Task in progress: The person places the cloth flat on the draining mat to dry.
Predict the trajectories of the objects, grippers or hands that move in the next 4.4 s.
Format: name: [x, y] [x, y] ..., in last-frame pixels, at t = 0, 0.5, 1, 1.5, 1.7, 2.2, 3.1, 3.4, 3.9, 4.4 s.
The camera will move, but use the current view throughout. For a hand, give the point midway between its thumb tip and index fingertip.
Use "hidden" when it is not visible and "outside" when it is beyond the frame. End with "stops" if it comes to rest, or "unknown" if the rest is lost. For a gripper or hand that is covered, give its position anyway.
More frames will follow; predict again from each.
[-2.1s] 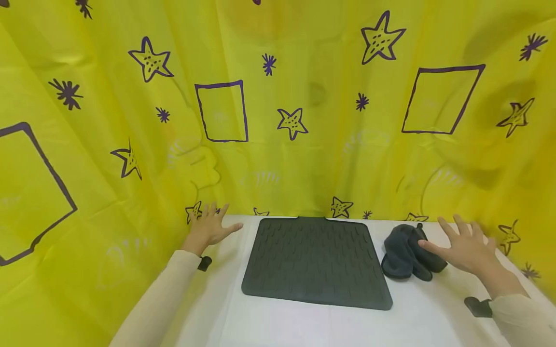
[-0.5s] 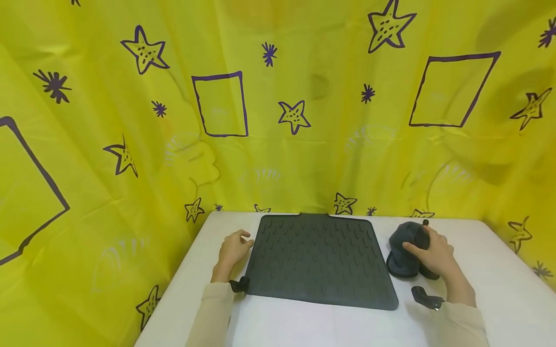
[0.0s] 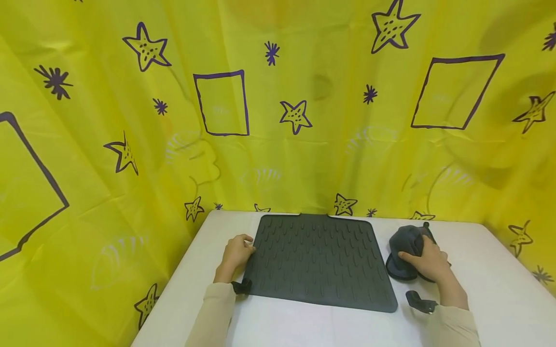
dark gray cloth: [410, 252] [410, 253] [409, 252] [405, 245] [402, 240] [391, 230] [353, 227] [340, 229] [318, 238] [312, 253]
right hand: [419, 245] [420, 250] [422, 249] [423, 239] [422, 235] [411, 223] [373, 221] [359, 223] [336, 233] [326, 251]

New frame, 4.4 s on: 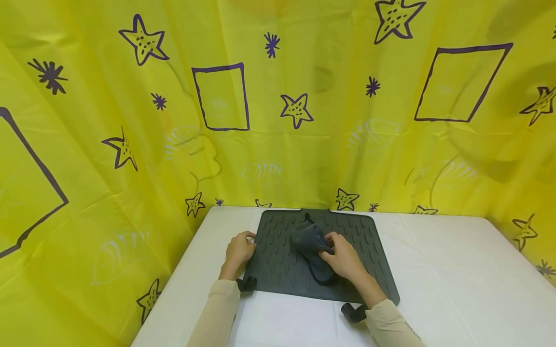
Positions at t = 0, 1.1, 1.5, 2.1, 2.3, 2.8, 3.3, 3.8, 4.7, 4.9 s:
dark gray cloth: [314, 249] [320, 252] [320, 249] [318, 249] [317, 248] [323, 247] [328, 240] [322, 244] [319, 252] [319, 253]
left hand: [258, 241] [306, 259] [326, 281] [327, 283] [325, 284] [314, 272] [299, 259] [290, 251] [281, 268] [280, 270]
right hand: [328, 247] [349, 249] [350, 261] [343, 264] [345, 263] [361, 252] [378, 246] [373, 264] [366, 272] [366, 275]

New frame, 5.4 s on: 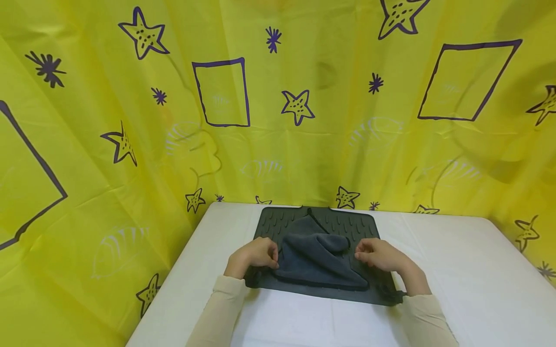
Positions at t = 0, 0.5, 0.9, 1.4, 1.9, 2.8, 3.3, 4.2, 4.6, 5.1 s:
left hand: [279, 266] [280, 246] [288, 240] [295, 235] [318, 225] [308, 235] [294, 219] [286, 216] stops
right hand: [360, 259] [352, 250] [346, 248] [346, 243] [341, 240] [340, 245] [348, 247] [368, 246] [366, 254] [368, 249]

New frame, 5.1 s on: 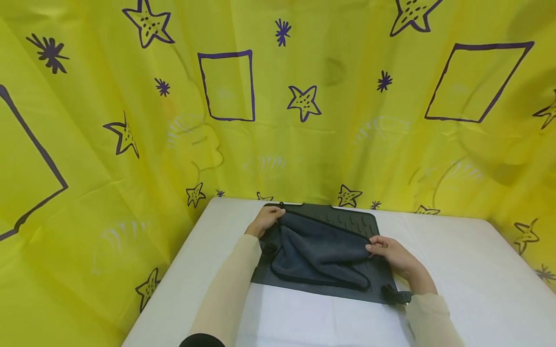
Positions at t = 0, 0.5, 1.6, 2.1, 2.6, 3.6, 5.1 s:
right hand: [370, 248] [370, 235] [368, 221] [364, 225] [363, 223] [368, 223] [368, 222]

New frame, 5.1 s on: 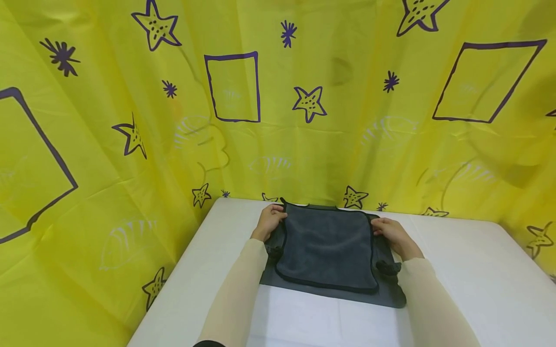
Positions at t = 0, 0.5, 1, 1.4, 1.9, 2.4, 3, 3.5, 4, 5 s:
left hand: [290, 213] [289, 213] [289, 214] [289, 214] [289, 214] [289, 215] [289, 227] [289, 242] [289, 250] [285, 256]
right hand: [375, 224] [375, 223] [374, 226] [375, 225] [375, 226] [376, 225] [379, 235] [383, 254] [382, 264] [388, 271]

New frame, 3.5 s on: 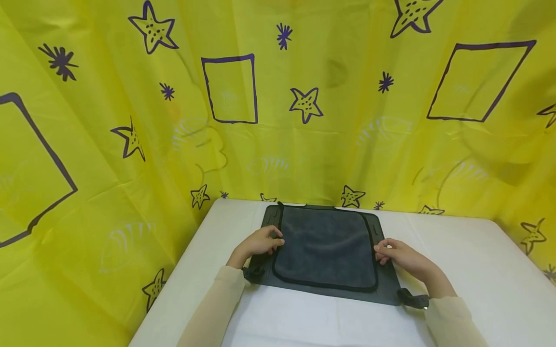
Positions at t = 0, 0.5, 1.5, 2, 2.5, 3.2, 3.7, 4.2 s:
left hand: [287, 241] [288, 249] [283, 256] [283, 259] [285, 264] [283, 265] [288, 255] [288, 256]
right hand: [380, 252] [379, 262] [384, 269] [384, 273] [384, 274] [385, 276] [381, 266] [374, 264]

